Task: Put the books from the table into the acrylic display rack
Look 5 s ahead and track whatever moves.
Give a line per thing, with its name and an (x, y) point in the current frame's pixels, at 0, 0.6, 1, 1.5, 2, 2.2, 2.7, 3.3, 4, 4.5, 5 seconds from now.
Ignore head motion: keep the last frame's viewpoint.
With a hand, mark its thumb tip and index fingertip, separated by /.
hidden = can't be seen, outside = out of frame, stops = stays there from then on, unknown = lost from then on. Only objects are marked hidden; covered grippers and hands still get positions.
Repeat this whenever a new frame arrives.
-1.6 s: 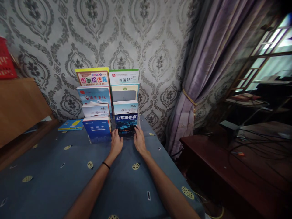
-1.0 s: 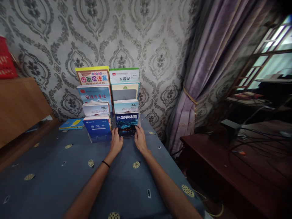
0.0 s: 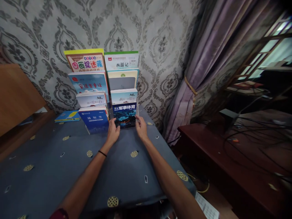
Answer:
blue book with yellow heart: (68, 116) (68, 116) (68, 116) (68, 116) (68, 116) (68, 116) (68, 116) (68, 115) (68, 115) (68, 116) (62, 128)
left hand: (118, 127)/(117, 119) (118, 128)/(117, 120) (118, 129)/(117, 120) (105, 144)/(109, 138) (86, 141)/(89, 137) (80, 137)/(83, 134) (78, 126)/(77, 121) (78, 120)/(77, 118) (78, 118)/(81, 119) (78, 120)/(81, 120) (75, 130)/(78, 127)
right hand: (136, 122)/(134, 115) (139, 122)/(137, 116) (139, 122)/(137, 116) (137, 126)/(134, 126) (128, 135)/(125, 136) (121, 141)/(117, 143) (110, 149)/(106, 152) stops

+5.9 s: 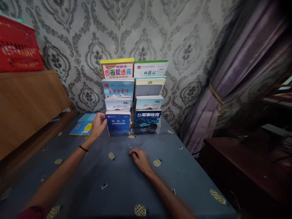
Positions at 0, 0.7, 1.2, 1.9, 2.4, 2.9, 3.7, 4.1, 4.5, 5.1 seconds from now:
dark blue notice booklet: (118, 124) (118, 125) (119, 125) (123, 120) (119, 140) (123, 132) (119, 114) (117, 120) (117, 122) (113, 121)
left hand: (106, 119)/(105, 116) (109, 125)/(109, 126) (109, 124)/(110, 124) (112, 117)/(114, 118) (112, 136)/(120, 137) (103, 137)/(93, 128) (107, 118)/(108, 119) (108, 122)/(109, 120) (107, 124)/(108, 122) (104, 123)/(107, 121)
right hand: (133, 154)/(128, 155) (133, 154)/(128, 155) (133, 153)/(128, 155) (133, 153)/(128, 153) (127, 147)/(130, 136) (138, 137)/(134, 136) (135, 125)/(133, 124) (133, 128)/(130, 126) (132, 128)/(129, 127) (131, 127)/(128, 126)

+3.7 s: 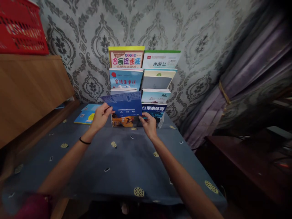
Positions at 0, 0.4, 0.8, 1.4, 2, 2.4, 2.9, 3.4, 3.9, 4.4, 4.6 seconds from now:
dark blue notice booklet: (124, 105) (122, 111) (121, 113) (118, 111) (118, 113) (119, 112) (121, 112) (122, 114) stops
left hand: (113, 108)/(113, 108) (113, 112)/(114, 111) (112, 114)/(113, 113) (109, 113)/(111, 111) (109, 115)/(111, 114) (109, 115)/(110, 116) (111, 114)/(112, 115) stops
right hand: (140, 117)/(138, 116) (137, 120)/(134, 118) (135, 120)/(133, 119) (135, 119)/(132, 118) (132, 121)/(131, 120) (135, 122)/(132, 120) (134, 120)/(132, 120) (133, 117)/(132, 116) (133, 119)/(132, 120) stops

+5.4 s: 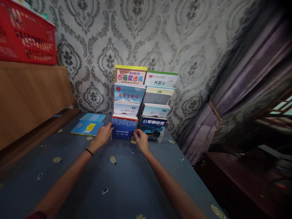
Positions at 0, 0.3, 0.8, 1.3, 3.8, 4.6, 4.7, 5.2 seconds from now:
blue book with yellow heart: (87, 128) (87, 128) (87, 128) (87, 128) (88, 129) (103, 173) stops
left hand: (112, 128)/(112, 128) (112, 125)/(111, 125) (114, 122)/(111, 123) (114, 122)/(112, 123) (93, 133)/(98, 132) (109, 167)/(111, 156) (105, 164)/(108, 153) (92, 158)/(95, 151)
right hand: (134, 132)/(133, 133) (135, 131)/(134, 128) (134, 130)/(133, 123) (132, 130)/(131, 126) (124, 156)/(119, 152) (110, 164)/(106, 154) (109, 165)/(105, 154) (93, 166)/(93, 154)

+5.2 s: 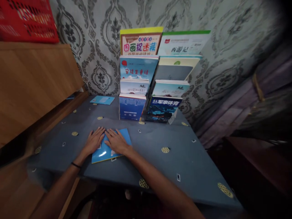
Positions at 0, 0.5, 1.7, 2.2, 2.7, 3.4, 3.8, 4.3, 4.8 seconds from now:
blue book with yellow heart: (111, 146) (112, 147) (117, 171) (122, 166) (135, 158) (139, 154) (139, 154) (140, 154) (141, 153)
left hand: (103, 135)/(106, 130) (101, 135)/(102, 131) (108, 149)/(111, 144) unknown
right hand: (104, 141)/(104, 132) (120, 139)/(122, 130) (130, 176)/(128, 165) (130, 174)/(131, 163) (147, 150)/(142, 140) (141, 140)/(142, 138) (140, 141)/(138, 132) (136, 138)/(131, 130) (148, 132)/(144, 128)

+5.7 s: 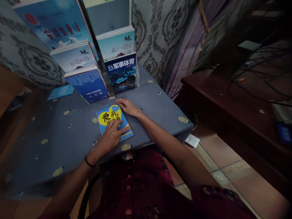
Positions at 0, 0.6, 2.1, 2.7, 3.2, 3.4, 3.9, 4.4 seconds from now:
blue book with yellow heart: (114, 123) (114, 125) (113, 126) (115, 125) (113, 127) (111, 125) (102, 112) (107, 109)
left hand: (120, 131)/(130, 127) (109, 119)/(114, 116) (106, 120)/(104, 114) (103, 120)/(99, 111) (98, 115)/(97, 114) (95, 112)/(95, 113) (77, 104)/(88, 105) (108, 117)/(104, 111)
right hand: (119, 104)/(113, 102) (120, 116)/(116, 111) (124, 127)/(120, 122) (116, 108)/(114, 103) (112, 109)/(111, 100) (111, 106)/(110, 101) (110, 100)/(108, 100) (114, 112)/(113, 105)

